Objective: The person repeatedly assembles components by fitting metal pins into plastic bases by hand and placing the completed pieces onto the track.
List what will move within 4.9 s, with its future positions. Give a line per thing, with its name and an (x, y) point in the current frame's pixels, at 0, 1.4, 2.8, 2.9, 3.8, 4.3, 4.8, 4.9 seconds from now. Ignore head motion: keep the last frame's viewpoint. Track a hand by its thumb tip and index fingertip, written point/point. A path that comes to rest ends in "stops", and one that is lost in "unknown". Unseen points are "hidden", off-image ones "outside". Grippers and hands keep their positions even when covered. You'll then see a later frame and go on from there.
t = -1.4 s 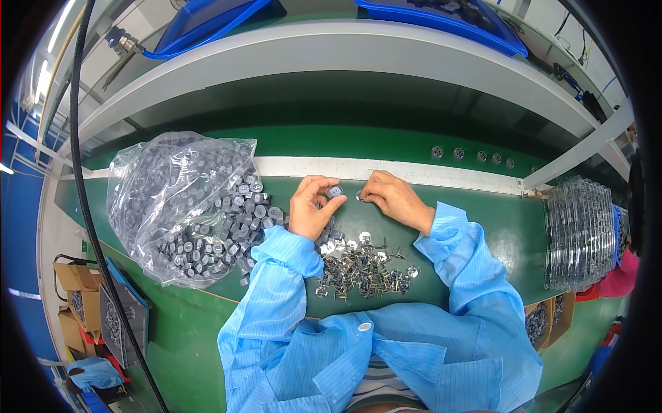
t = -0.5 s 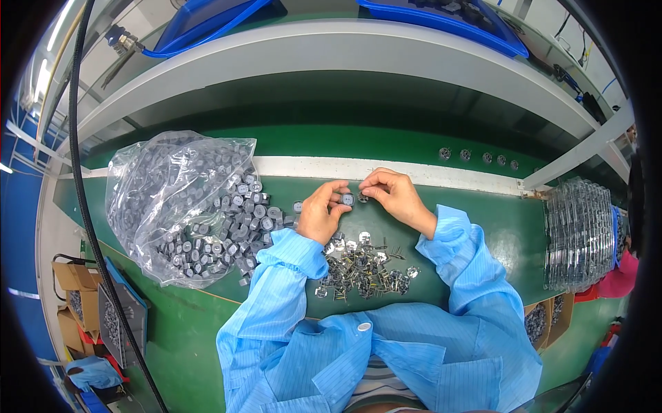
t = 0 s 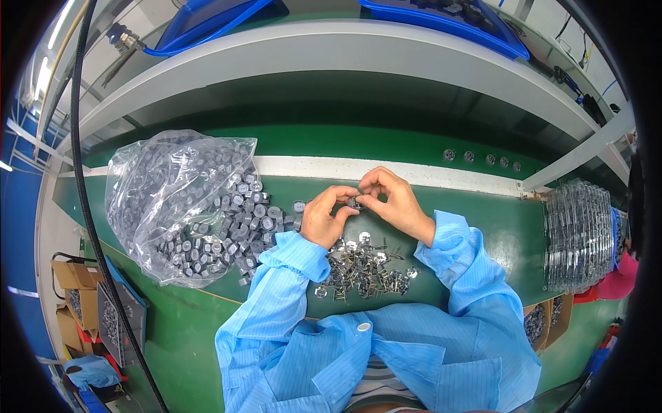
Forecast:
gray round plastic base: (352, 203) (464, 158) stops
gray round plastic base: hidden (333, 188) (347, 207) (348, 207) (437, 154) stops
gray round plastic base: hidden (321, 197) (338, 208) (338, 208) (321, 182) (330, 184) stops
left hand: (353, 209)/(352, 190) (341, 196)/(335, 181) (356, 217)/(353, 199) (356, 218)/(353, 199) (325, 190)/(324, 168) (330, 192)/(331, 169) (339, 198)/(335, 176) (340, 198)/(336, 177)
right hand: (363, 200)/(362, 192) (364, 201)/(367, 196) (361, 207)/(365, 203) (361, 207)/(365, 203) (403, 183)/(403, 173) (375, 251)/(370, 244) (385, 289)/(345, 269) (381, 289)/(344, 275)

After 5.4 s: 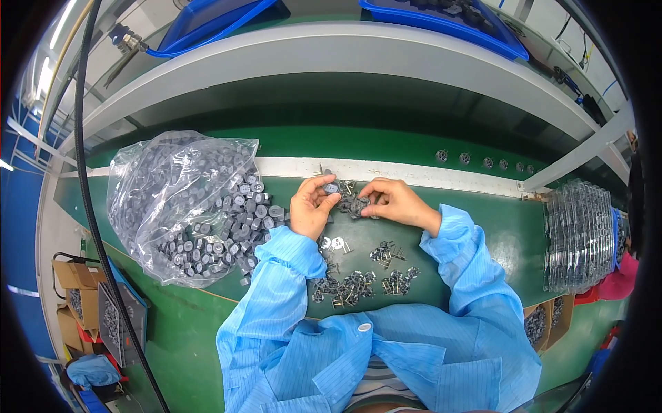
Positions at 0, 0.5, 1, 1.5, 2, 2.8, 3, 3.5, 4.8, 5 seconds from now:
gray round plastic base: (330, 188) (337, 190) (345, 196) (353, 205) (356, 205) (418, 148) stops
metal pin insert: hidden hidden (375, 192) (355, 204) (357, 204) hidden hidden hidden hidden hidden
gray round plastic base: hidden hidden hidden hidden hidden hidden hidden (332, 196) (321, 179) (331, 180)
gray round plastic base: hidden hidden hidden hidden hidden hidden hidden (350, 185) (374, 195) (374, 195)
left hand: (338, 197)/(333, 176) (342, 199)/(337, 178) (351, 205)/(346, 188) (360, 214)/(357, 197) (356, 211)/(349, 191) (319, 191)/(314, 184) (327, 192)/(322, 185) (345, 200)/(337, 187) (322, 186)/(320, 168) (326, 186)/(328, 172)
right hand: (366, 211)/(362, 198) (379, 189)/(383, 187) (378, 188)/(378, 185) (362, 203)/(367, 198) (361, 200)/(365, 195) (362, 188)/(363, 182) (367, 200)/(370, 193) (352, 192)/(349, 176) (383, 175)/(387, 175) (379, 177)/(378, 175)

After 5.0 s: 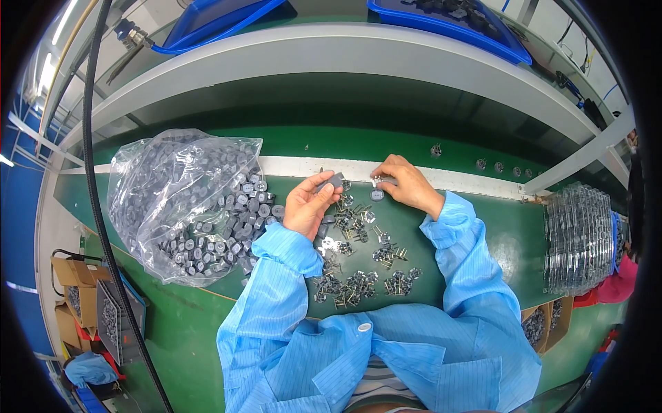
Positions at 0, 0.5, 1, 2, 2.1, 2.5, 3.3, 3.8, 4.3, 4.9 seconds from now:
gray round plastic base: (336, 181) (341, 201) (341, 200) (354, 199) (355, 198) (421, 143) (464, 151) stops
metal pin insert: (376, 182) (347, 201) (347, 198) (352, 195) (352, 195) (420, 142) hidden hidden hidden hidden
left hand: (330, 186)/(331, 173) (336, 184)/(335, 199) (342, 187)/(338, 202) (347, 200)/(355, 187) (348, 199)/(354, 187) (306, 176)/(312, 165) (341, 198)/(331, 179) stops
right hand: (382, 178)/(381, 176) (354, 201)/(356, 196) (354, 203)/(360, 197) (363, 195)/(365, 191) (363, 195)/(365, 191) (423, 141)/(424, 137) (355, 179)/(358, 176) (350, 189)/(354, 186) (351, 189)/(351, 187) (349, 189)/(350, 178)

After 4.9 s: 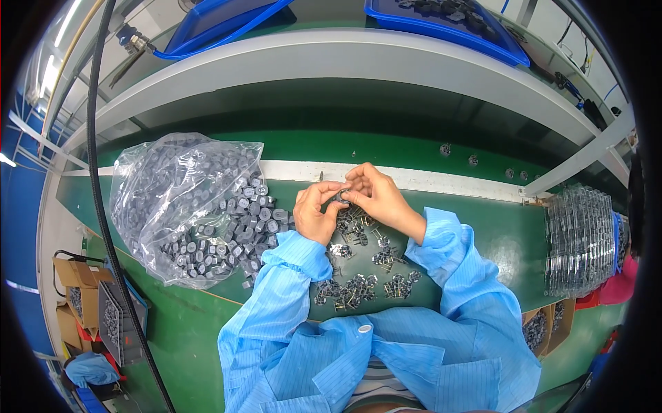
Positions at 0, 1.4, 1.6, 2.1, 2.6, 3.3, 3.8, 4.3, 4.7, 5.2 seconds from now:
gray round plastic base: (341, 196) (432, 153) stops
gray round plastic base: hidden (292, 178) (295, 180) (336, 191) (348, 203) (341, 204) (344, 211) (425, 152) (435, 155) (435, 155)
metal pin insert: hidden (318, 177) (323, 180) (373, 201) (355, 201) (347, 202) (348, 210) (426, 150) hidden hidden
gray round plastic base: hidden hidden hidden hidden hidden hidden hidden hidden (315, 192) (330, 201)
left hand: (342, 202)/(335, 185) (305, 178)/(298, 165) (309, 180)/(300, 166) (340, 200)/(335, 179) (352, 212)/(350, 193) (337, 190)/(354, 194) (343, 192)/(356, 196) (281, 190)/(261, 175) (312, 201)/(309, 186) (329, 209)/(329, 192)
right hand: (348, 192)/(349, 181) (325, 179)/(322, 168) (330, 184)/(332, 177) (376, 201)/(379, 195) (358, 201)/(362, 196) (356, 201)/(358, 198) (356, 206)/(356, 197) (430, 148)/(430, 146) (372, 181)/(364, 171) (360, 201)/(358, 199)

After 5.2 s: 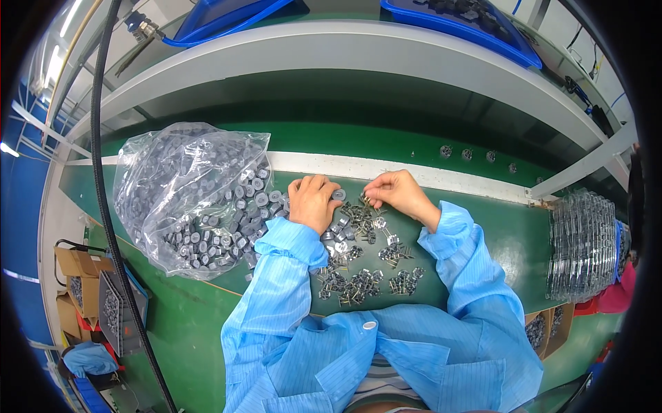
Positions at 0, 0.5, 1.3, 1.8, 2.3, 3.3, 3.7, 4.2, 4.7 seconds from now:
gray round plastic base: (338, 194) (326, 173) (357, 195) (358, 203) (387, 187) (444, 155) stops
metal pin insert: (365, 197) (376, 185) (365, 198) (359, 202) hidden hidden hidden hidden hidden
gray round plastic base: hidden (327, 190) (342, 199) (344, 203) (310, 180) (347, 191) (350, 195) (356, 199) (358, 197)
metal pin insert: hidden hidden hidden hidden hidden (366, 186) (357, 197) stops
left hand: (336, 202)/(337, 186) (318, 171)/(330, 162) (358, 203)/(358, 181) (359, 208)/(359, 196) (322, 177)/(320, 174) (356, 200)/(349, 186) stops
right hand: (368, 195)/(366, 194) (381, 184)/(382, 183) (369, 193)/(369, 189) (365, 198)/(369, 193) (416, 151)/(417, 147) (371, 186)/(371, 179) (362, 191)/(363, 188) (362, 196)/(369, 193) (360, 193)/(363, 189)

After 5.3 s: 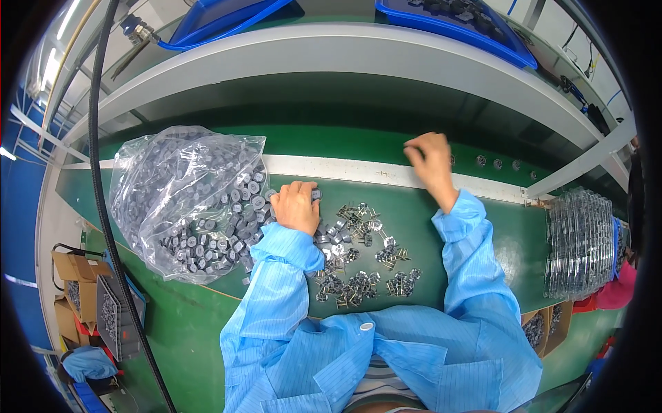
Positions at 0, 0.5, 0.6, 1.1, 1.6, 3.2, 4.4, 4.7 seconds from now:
gray round plastic base: (403, 174) (442, 153) stops
gray round plastic base: (316, 194) (320, 179) (320, 175) (345, 190) (349, 200) (441, 153) stops
gray round plastic base: hidden (311, 187) (314, 183) (330, 193) (339, 201) (342, 194) (349, 199) (378, 171)
metal pin insert: hidden hidden hidden hidden hidden (359, 198) (351, 197) (378, 168)
left hand: (317, 203)/(311, 184) (320, 189)/(316, 172) (324, 187)/(318, 169) (343, 198)/(339, 182) (353, 206)/(350, 191) (352, 200)/(335, 189) (347, 203)/(342, 190) (336, 191)/(327, 178)
right hand: (409, 152)/(411, 146) (364, 191)/(366, 189) (367, 190)/(370, 187) (364, 191)/(368, 188) (360, 196)/(367, 194) (361, 192)/(363, 190) (359, 193)/(366, 191) (383, 171)/(384, 162)

